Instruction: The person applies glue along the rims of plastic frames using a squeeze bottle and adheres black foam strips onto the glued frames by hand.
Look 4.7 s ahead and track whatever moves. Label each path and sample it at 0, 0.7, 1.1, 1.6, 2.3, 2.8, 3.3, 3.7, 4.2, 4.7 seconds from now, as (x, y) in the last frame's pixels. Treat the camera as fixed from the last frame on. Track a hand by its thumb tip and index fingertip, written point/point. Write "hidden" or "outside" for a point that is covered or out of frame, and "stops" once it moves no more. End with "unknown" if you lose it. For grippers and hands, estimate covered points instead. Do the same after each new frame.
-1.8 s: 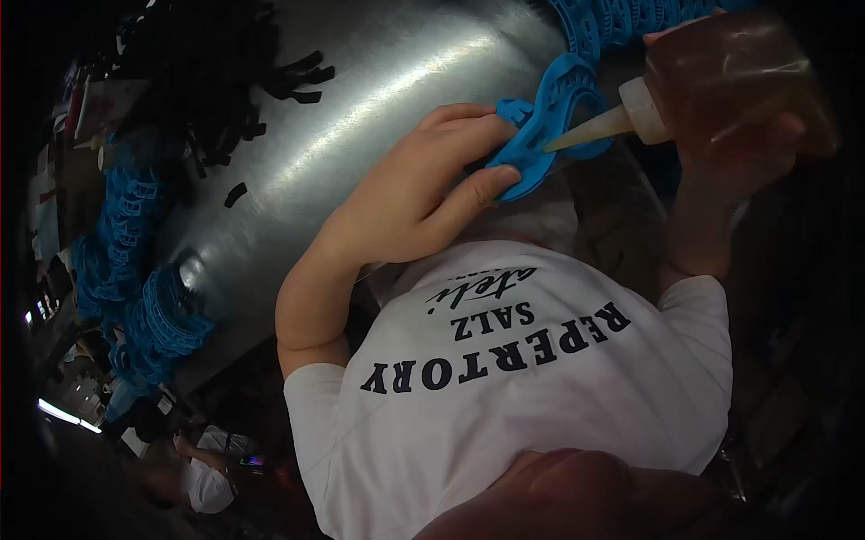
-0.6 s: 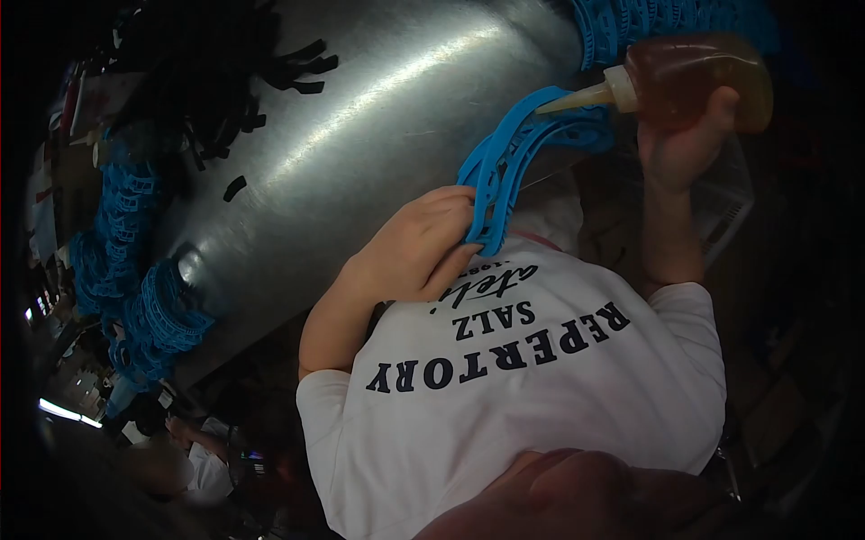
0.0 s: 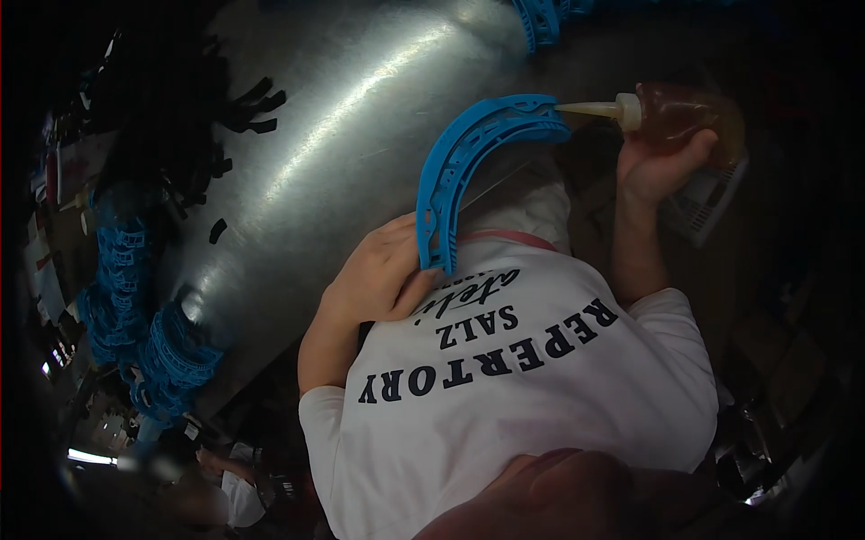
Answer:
glue squeeze bottle: (680, 121) (657, 76) (690, 89) (635, 125) (705, 93) (712, 15) (699, 11) (706, 32) (708, 32) (680, 21)
blue plastic frame: (470, 146) (483, 140) (491, 140) (436, 147) (411, 145) (201, 300) (191, 318) stops
blue plastic frame: hidden hidden hidden hidden hidden hidden (127, 306) (108, 295) (392, 126) (512, 101)
left hand: (432, 268)/(440, 256) (445, 230)/(449, 214) (442, 245)/(451, 230) (391, 256)/(414, 246) (380, 229)/(390, 212) (251, 286)/(240, 281) (139, 280)/(131, 295) (115, 274)/(121, 275) (408, 224)/(395, 168) (516, 199)/(507, 126)
right hand: (711, 141)/(694, 94) (720, 107)/(659, 12) (732, 117)/(714, 41) (669, 135)/(631, 97) (719, 96)/(689, 72) (723, 16)/outside (707, 19)/outside (722, 34)/(695, 9) (754, 50)/outside (754, 49)/outside

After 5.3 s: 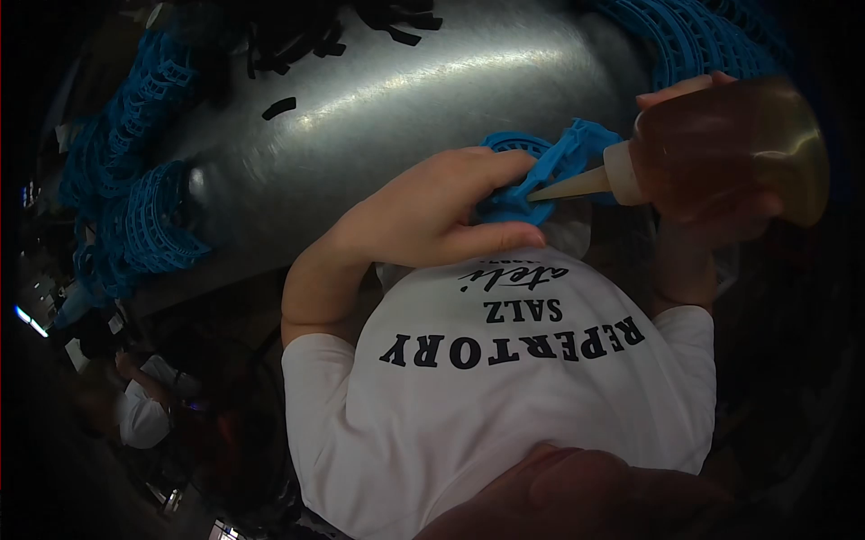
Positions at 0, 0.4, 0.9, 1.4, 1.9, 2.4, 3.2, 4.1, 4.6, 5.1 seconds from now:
glue squeeze bottle: (720, 154) (728, 174) (715, 158) (740, 158) (706, 135) (729, 195) (700, 218) (695, 206) (676, 178) (753, 184)
blue plastic frame: (554, 165) (557, 164) (521, 166) (559, 169) (562, 163) (549, 129) (509, 135) (516, 141) (515, 139) (595, 130)
left hand: (539, 248)/(537, 196) (536, 252)/(529, 201) (497, 258)/(488, 212) (520, 269)/(535, 200) (532, 265)/(525, 207) (524, 191)/(522, 172) (527, 131)/(514, 176) (516, 135)/(498, 187) (514, 131)/(503, 176) (531, 176)/(566, 141)
right hand: (780, 209)/(725, 80) (780, 226)/(741, 108) (761, 205)/(739, 114) (785, 190)/(753, 108) (759, 151)/(693, 84) (756, 214)/(733, 162) (717, 253)/(735, 181) (726, 232)/(715, 176) (716, 196)/(679, 146) (787, 228)/(761, 144)

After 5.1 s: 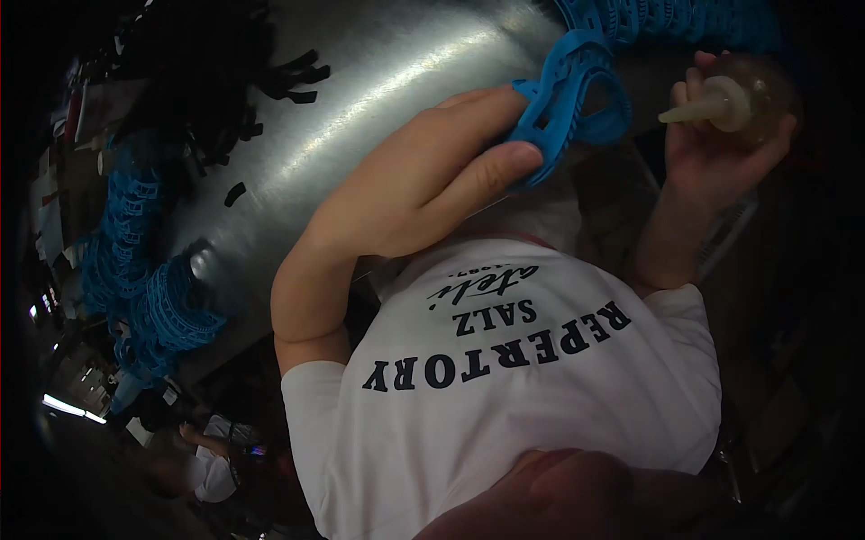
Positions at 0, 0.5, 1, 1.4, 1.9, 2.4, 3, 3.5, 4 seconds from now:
glue squeeze bottle: (743, 100) (730, 97) (710, 82) (705, 86) (708, 154) (704, 103) (720, 142) (668, 156) (687, 136)
blue plastic frame: (568, 94) (560, 100) (539, 111) (527, 133) (497, 147) (516, 147) (512, 149) (479, 156) (491, 160)
left hand: (522, 157)/(548, 112) (524, 161)/(516, 140) (510, 202)/(501, 192) (493, 240)/(494, 230) (459, 274)/(456, 257) (476, 254)/(463, 233) (462, 253)/(452, 234) (432, 266)/(444, 253) (435, 240)/(450, 229)
right hand: (789, 136)/(738, 57) (797, 143)/(733, 24) (763, 115)/(715, 32) (753, 115)/(714, 46) (735, 177)/(721, 126) (751, 129)/(710, 60) (751, 167)/(743, 98) (701, 168)/(664, 127) (711, 143)/(675, 112)

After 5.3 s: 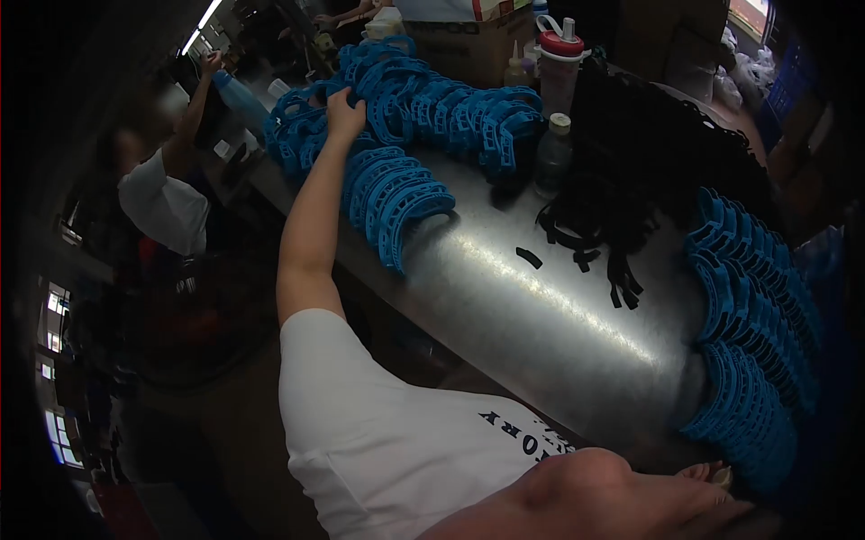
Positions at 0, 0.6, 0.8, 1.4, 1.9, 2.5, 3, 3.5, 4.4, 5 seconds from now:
glue squeeze bottle: (718, 477) (724, 485) (714, 493) (714, 490) (726, 472) (714, 470) (700, 497) (705, 489) (708, 481) (695, 499)
blue plastic frame: hidden (372, 58) (406, 49) (625, 421) (637, 419) (629, 424) (630, 422) (630, 421) (623, 413) (650, 405)
left hand: (361, 101)/(349, 86) (375, 67)/(355, 63) (356, 62)/(368, 76) (561, 458)/(606, 420) (588, 463)/(625, 424) (575, 468)/(625, 427) (572, 468)/(619, 424) (574, 466)/(618, 426) (552, 455)/(583, 427) (666, 403)/(645, 409)
right hand: (721, 499)/(726, 475) (731, 498)/(734, 468) (720, 507)/(724, 475) (727, 523)/(748, 451) (740, 503)/(762, 432) (734, 501)/(740, 429) (703, 535)/(731, 465) (723, 531)/(745, 455) (723, 498)/(720, 454) (705, 517)/(723, 493)

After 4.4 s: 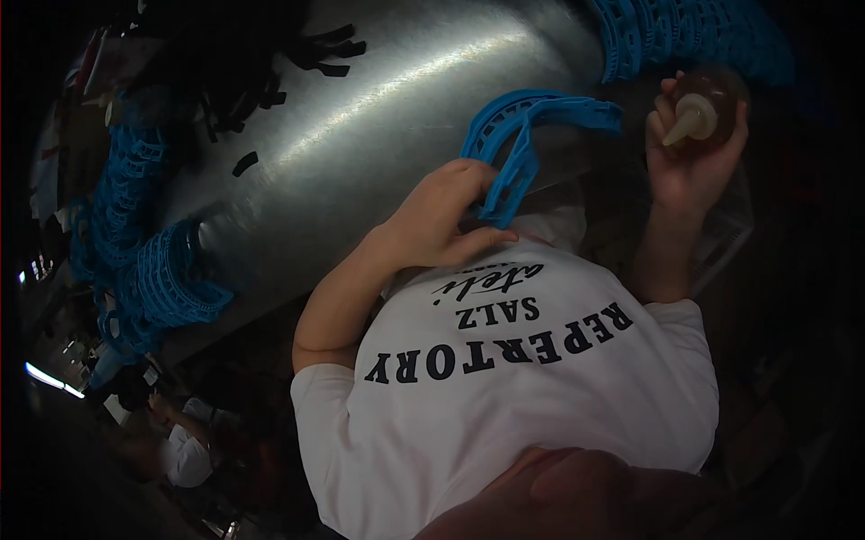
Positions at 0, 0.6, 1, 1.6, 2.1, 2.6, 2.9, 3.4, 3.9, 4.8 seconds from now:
glue squeeze bottle: (705, 111) (711, 141) (705, 153) (697, 164) (703, 153) (700, 129) (757, 132) (748, 103) (723, 108) (713, 136)
blue plastic frame: (524, 132) (538, 100) (540, 103) (499, 130) (552, 104) (556, 106) (605, 89) (573, 100) (554, 105) (534, 132)
left hand: (511, 239)/(502, 190) (545, 87)/(542, 106) (546, 95)/(537, 143) (500, 116)/(495, 172) (550, 96)/(540, 143) (560, 88)/(566, 128) (544, 132)/(574, 114) (537, 166)/(525, 146) (518, 184)/(505, 163) (483, 245)/(487, 224)
right hand: (744, 122)/(688, 73) (745, 162)/(736, 114) (721, 176)/(732, 111) (721, 194)/(718, 123) (732, 169)/(709, 120) (734, 146)/(702, 101) (788, 160)/(757, 100) (812, 175)/(770, 51) (781, 154)/(748, 61) (741, 159)/(727, 105)

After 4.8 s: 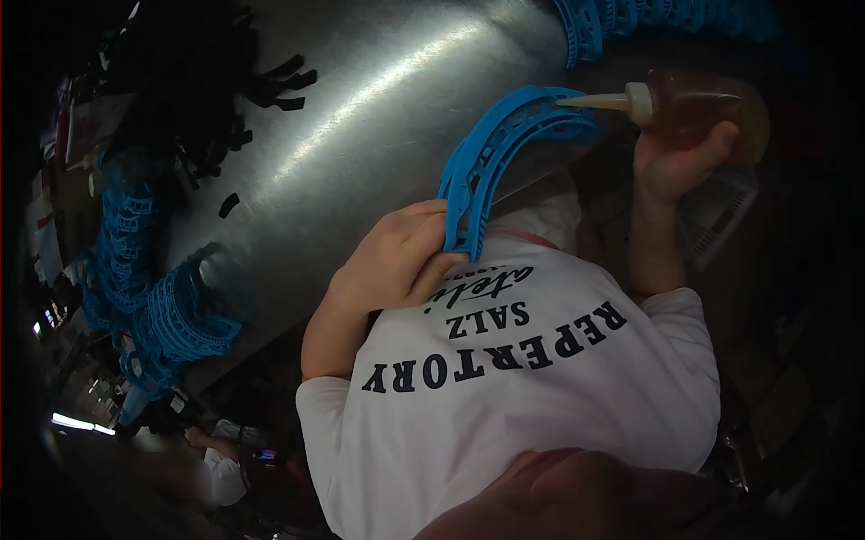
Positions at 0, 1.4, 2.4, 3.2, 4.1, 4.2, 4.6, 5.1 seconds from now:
glue squeeze bottle: (700, 113) (709, 124) (707, 110) (691, 53) (711, 81) (712, 85) (710, 84) (713, 91)
blue plastic frame: (500, 142) (515, 145) (272, 285) (162, 391) stops
blue plastic frame: hidden hidden hidden (131, 164) (131, 164) (129, 159) (123, 168) (60, 212)
left hand: (468, 257)/(469, 236) (458, 253)/(456, 235) (384, 244)/(397, 229) (255, 335)/(241, 341) (150, 164)/(138, 178) (146, 166)/(137, 173) (135, 169)/(142, 179) (71, 208)/(70, 209)
right hand: (731, 137)/(712, 77) (742, 145)/(727, 92) (722, 115)/(692, 84) (712, 62)/(686, 38) (732, 85)/(693, 49) (733, 89)/(694, 54) (728, 89)/(690, 56) (732, 96)/(693, 62)

